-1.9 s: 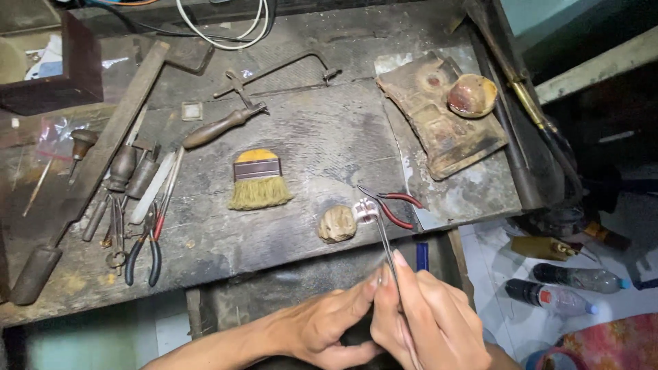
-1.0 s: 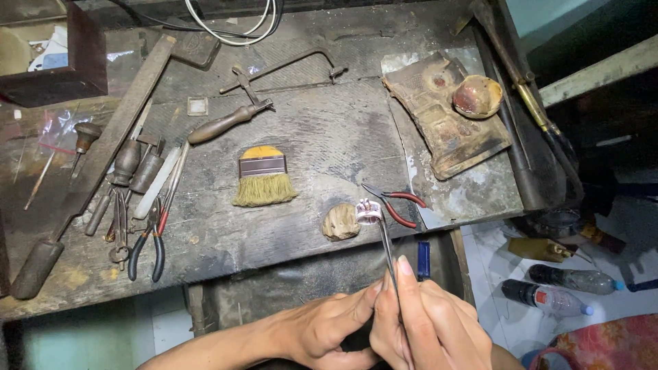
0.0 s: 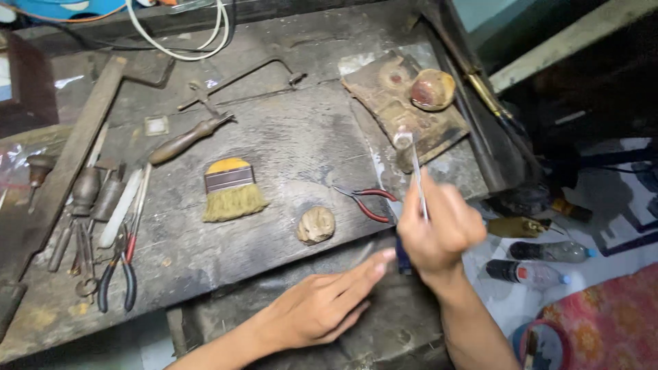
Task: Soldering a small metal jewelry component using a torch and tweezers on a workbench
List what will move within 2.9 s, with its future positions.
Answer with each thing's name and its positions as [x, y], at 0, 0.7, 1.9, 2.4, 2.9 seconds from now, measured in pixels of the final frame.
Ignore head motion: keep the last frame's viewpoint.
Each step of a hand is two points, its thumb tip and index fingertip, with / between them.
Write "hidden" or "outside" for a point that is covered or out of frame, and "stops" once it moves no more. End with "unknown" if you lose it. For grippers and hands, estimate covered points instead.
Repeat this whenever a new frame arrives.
silver ring: [403, 140] [417, 138] [381, 160] [310, 228] [222, 230]
metal tweezers: [418, 180] [428, 172] [403, 204] [337, 271] [250, 269]
left hand: [362, 299]/[382, 269] [365, 300]/[402, 288] [359, 313]/[395, 312] [368, 345]/[377, 327] [386, 303]/[389, 292]
right hand: [419, 177]/[416, 171] [428, 166]/[430, 162] [406, 204]/[407, 200] [354, 283]/[354, 279] [270, 278]/[260, 288]

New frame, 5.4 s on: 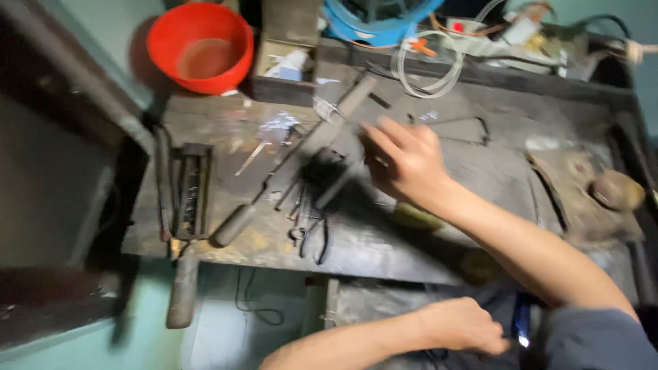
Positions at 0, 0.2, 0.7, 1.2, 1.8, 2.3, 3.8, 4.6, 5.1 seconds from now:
silver ring: [325, 109] [495, 181] [532, 270] [440, 269] [512, 260] [506, 280] [485, 261] [491, 273] [488, 265]
metal tweezers: [355, 125] [505, 203] [526, 289] [498, 245] [485, 212] stops
left hand: [481, 339]/[485, 345] [472, 353]/[488, 359] outside [424, 303]/[419, 287] [520, 270]/[515, 255] [512, 288]/[509, 270] [496, 271]/[494, 252] [495, 278]/[494, 264] [493, 272]/[500, 255]
right hand: [368, 146]/[366, 138] [525, 208]/[523, 227] [576, 304]/[565, 326] [521, 261]/[521, 263] [515, 269]/[524, 257] [514, 288]/[516, 275] [550, 258]/[548, 266] [528, 240]/[528, 244] [514, 233]/[516, 241]

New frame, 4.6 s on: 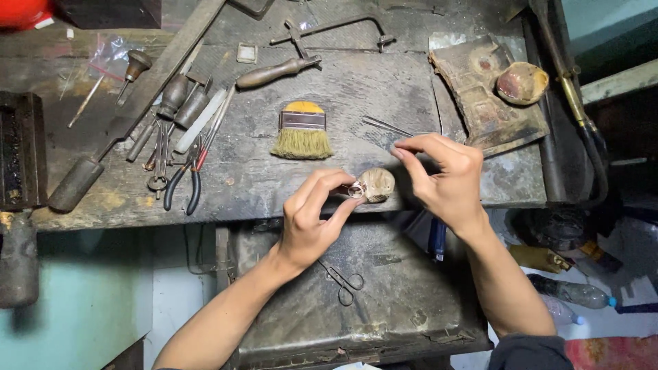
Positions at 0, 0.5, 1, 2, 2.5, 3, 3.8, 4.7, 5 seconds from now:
silver ring: [356, 190] [351, 183] [347, 181] [349, 182] [364, 185] [396, 184] [399, 185] stops
graver with cylindrical wooden handle: [192, 106] [192, 106] [192, 106] [185, 118] [406, 99] [447, 211] [442, 210] [430, 213] [426, 217]
left hand: [359, 195]/[352, 180] [355, 188]/[357, 169] [354, 187]/[343, 172] [352, 188]/[341, 185] [368, 187]/[372, 171] [399, 190]/[400, 189] [405, 191]/[400, 192] stops
right hand: [396, 147]/[395, 151] [380, 142]/[383, 150] [299, 92]/[291, 89] [193, 104]/[181, 95] [375, 114]/[396, 87] [428, 205]/[423, 191] [425, 200]/[420, 196] [413, 197]/[411, 195] [415, 200]/[410, 196]

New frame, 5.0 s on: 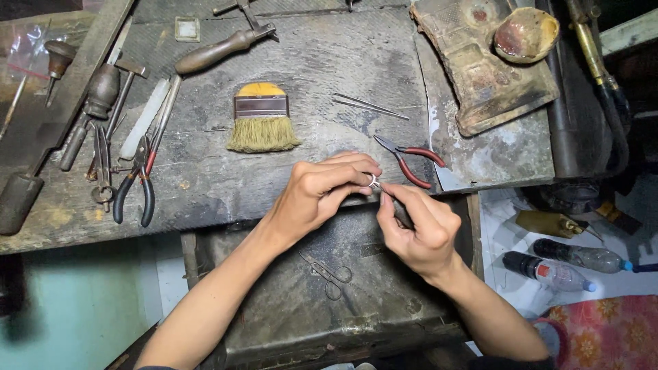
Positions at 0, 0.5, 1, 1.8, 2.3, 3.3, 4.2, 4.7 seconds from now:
graver with cylindrical wooden handle: [403, 211] [408, 209] [400, 212] [411, 211] [413, 206] [406, 207] [391, 215] [424, 208]
right hand: [388, 194]/[382, 191] [386, 193]/[383, 190] [386, 195]/[380, 189] [392, 193]/[386, 188] [391, 193]/[388, 191] [386, 193]/[383, 190] [380, 194]/[379, 191] [399, 190]/[403, 177]

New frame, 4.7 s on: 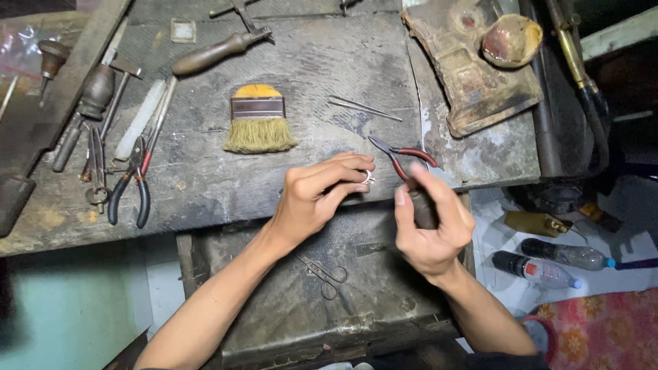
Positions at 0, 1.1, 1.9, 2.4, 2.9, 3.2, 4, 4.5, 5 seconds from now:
silver ring: [367, 177] [357, 213] [359, 215] [350, 212] [348, 209] [357, 176] [367, 173] stops
graver with cylindrical wooden handle: [422, 206] [397, 203] [404, 207] [401, 206] [400, 205] [410, 207] [418, 195] [405, 199] [401, 202]
left hand: [369, 184]/[367, 185] [370, 227]/[356, 219] [365, 228]/[359, 206] [362, 224]/[350, 200] [358, 218]/[344, 194] [362, 181]/[358, 181] [369, 180]/[370, 181] stops
right hand: [397, 189]/[401, 176] [372, 209]/[370, 203] [375, 215]/[377, 209] [370, 213]/[372, 208] [372, 212]/[374, 206] [380, 196]/[378, 186] [390, 183]/[387, 180] [385, 182]/[380, 183] [386, 182]/[380, 181]

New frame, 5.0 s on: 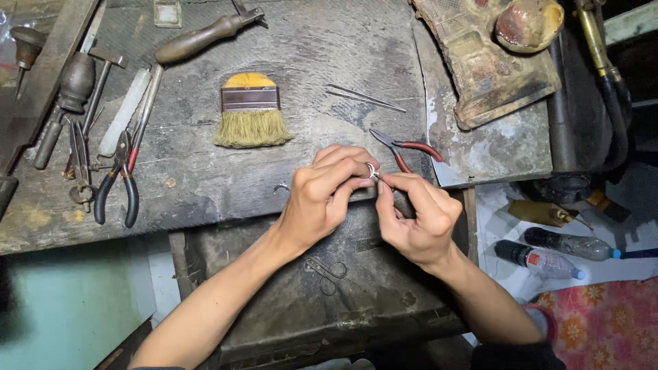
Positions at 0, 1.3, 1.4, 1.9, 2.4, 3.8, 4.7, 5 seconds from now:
silver ring: [370, 172] [368, 170] [367, 171] [367, 172] [369, 171] [368, 172] [355, 185] [355, 185]
graver with cylindrical wooden handle: [403, 202] [419, 196] [416, 198] [414, 202] [403, 207] [417, 212] [404, 186] [404, 186]
left hand: [371, 174]/[368, 184] [371, 176]/[365, 182] [371, 177]/[366, 182] [370, 177]/[369, 182] [369, 175]/[369, 183] [371, 179]/[367, 182] [363, 192]/[344, 164] [365, 193]/[346, 164]
right hand: [387, 181]/[381, 179] [395, 179]/[390, 180] [393, 181]/[389, 183] [380, 188]/[382, 183] [383, 185]/[381, 185] [394, 184]/[396, 183] [374, 183]/[365, 177] [375, 184]/[367, 177]

